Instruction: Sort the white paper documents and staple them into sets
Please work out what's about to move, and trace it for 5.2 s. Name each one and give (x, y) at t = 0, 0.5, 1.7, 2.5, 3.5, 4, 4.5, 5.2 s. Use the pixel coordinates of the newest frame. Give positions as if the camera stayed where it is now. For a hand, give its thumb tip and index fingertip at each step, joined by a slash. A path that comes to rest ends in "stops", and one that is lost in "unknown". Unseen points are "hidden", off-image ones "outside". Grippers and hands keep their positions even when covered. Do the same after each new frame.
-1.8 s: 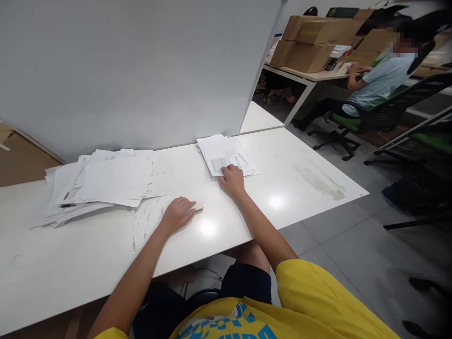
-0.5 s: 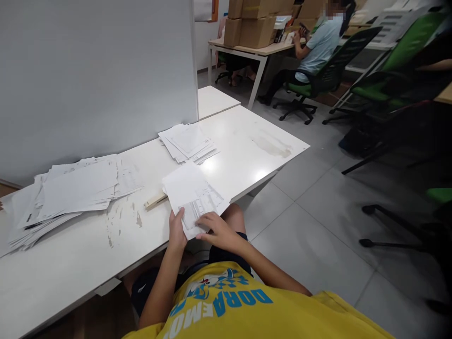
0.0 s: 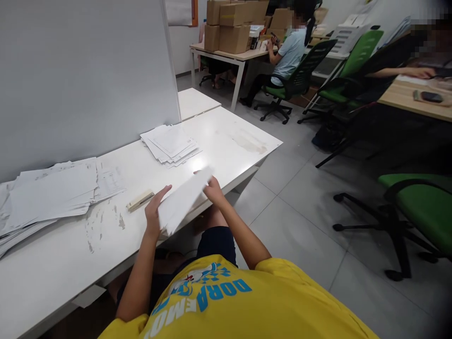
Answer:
cream stapler: (140, 201) (140, 201) (146, 202) (152, 203) stops
paper set with printed form: (185, 200) (175, 196) (189, 191) (191, 209) (191, 211) (193, 209) (191, 209) (195, 207)
left hand: (169, 202)/(167, 192) (161, 200)/(159, 199) (155, 203)/(152, 189) (154, 204)/(156, 198) stops

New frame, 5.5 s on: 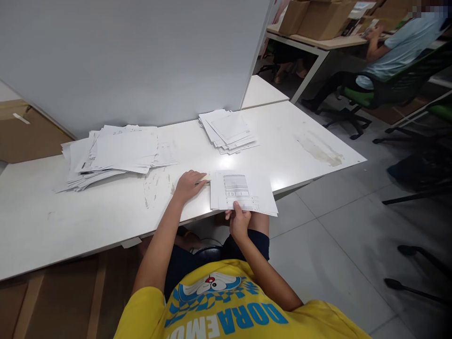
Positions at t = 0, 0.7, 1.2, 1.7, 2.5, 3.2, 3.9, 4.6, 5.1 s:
paper set with printed form: (242, 193) (242, 193) (241, 192) (236, 189) (177, 128) (126, 146) stops
blank white paper set: hidden hidden hidden hidden hidden (227, 126) (230, 124) (257, 126) (244, 156)
right hand: (235, 201)/(231, 208) (234, 201)/(230, 212) (233, 199)/(229, 209) (229, 198)/(225, 210) (175, 140)/(175, 155) (207, 142)/(214, 132) (249, 124)/(242, 123) (279, 143)/(274, 140) (266, 173)/(268, 160)

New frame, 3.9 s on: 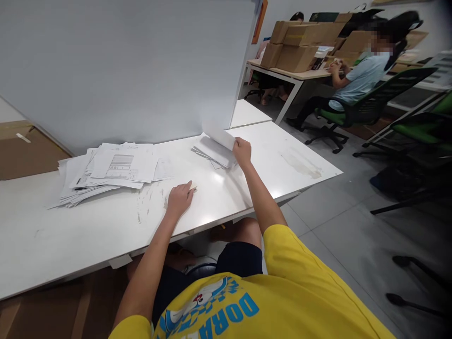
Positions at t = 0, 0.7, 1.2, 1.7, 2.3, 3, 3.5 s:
blank white paper set: (220, 143) (245, 145) (235, 171) (225, 183) (220, 177) (229, 202) (220, 209)
left hand: (193, 190)/(192, 183) (227, 194)/(227, 182) (228, 178)/(222, 175) (217, 181)/(208, 165) (205, 177)/(190, 153) (194, 188)/(193, 185) (195, 189)/(196, 186)
right hand: (238, 143)/(231, 142) (265, 160)/(260, 157) (255, 187)/(256, 175) (240, 193)/(236, 186) (235, 188)/(232, 184) (241, 213)/(240, 207) (235, 217)/(233, 210)

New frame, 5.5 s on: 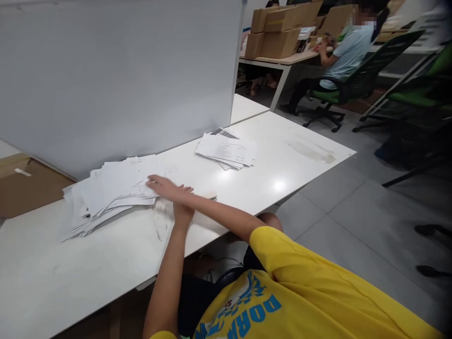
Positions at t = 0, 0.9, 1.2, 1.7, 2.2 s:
blank white paper set: (119, 184) (103, 189) (98, 192) stops
left hand: (190, 198)/(193, 193) (131, 208)/(117, 198) (133, 205)/(107, 198) (146, 219)/(119, 222) (143, 220)/(122, 219)
right hand: (144, 183)/(143, 178) (141, 196)/(142, 189) (178, 170)/(176, 158) (237, 163)/(235, 164) (243, 157)/(239, 160)

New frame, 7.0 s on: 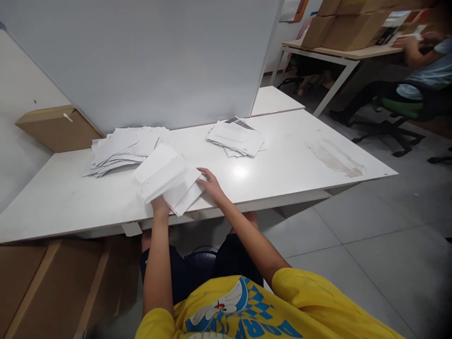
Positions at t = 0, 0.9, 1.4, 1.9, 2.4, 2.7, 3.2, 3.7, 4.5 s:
long white paper set: (168, 179) (156, 180) (154, 185) (164, 180) (160, 191) (156, 199) (201, 206) (228, 188) (227, 191)
left hand: (166, 179)/(164, 175) (144, 184)/(150, 176) (162, 183)/(161, 173) (134, 187)/(126, 176) (141, 192)/(126, 174) (146, 191)/(146, 183) (170, 193)/(171, 187) (196, 180)/(196, 169) (193, 176)/(198, 168)
right hand: (198, 180)/(196, 170) (186, 188)/(187, 178) (190, 185)/(191, 173) (197, 180)/(199, 176) (192, 192)/(190, 180) (188, 203)/(185, 191) (230, 208)/(232, 210) (249, 199)/(251, 195) (247, 201)/(250, 200)

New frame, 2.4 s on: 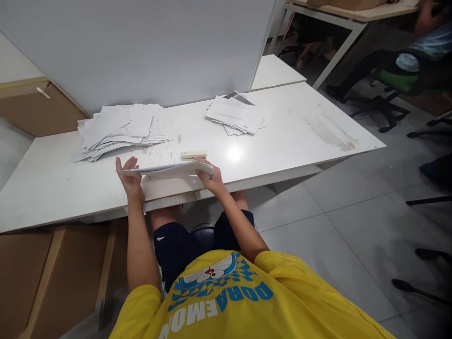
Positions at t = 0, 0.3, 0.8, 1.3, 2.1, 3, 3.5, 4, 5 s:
long white paper set: (168, 169) (164, 178) (210, 183) (232, 166) (229, 169) (238, 168) hidden hidden (116, 123)
left hand: (142, 174)/(121, 157) (146, 173)/(144, 165) (172, 174)/(171, 169) (196, 160)/(195, 149) (192, 157)/(197, 148) (192, 163)/(197, 153) (194, 164)/(193, 152) (192, 164)/(193, 157) (188, 160)/(188, 148)
right hand: (195, 172)/(191, 160) (192, 183)/(187, 171) (232, 186)/(232, 187) (249, 176)/(250, 173) (246, 179)/(248, 178) (255, 172)/(258, 171) unknown

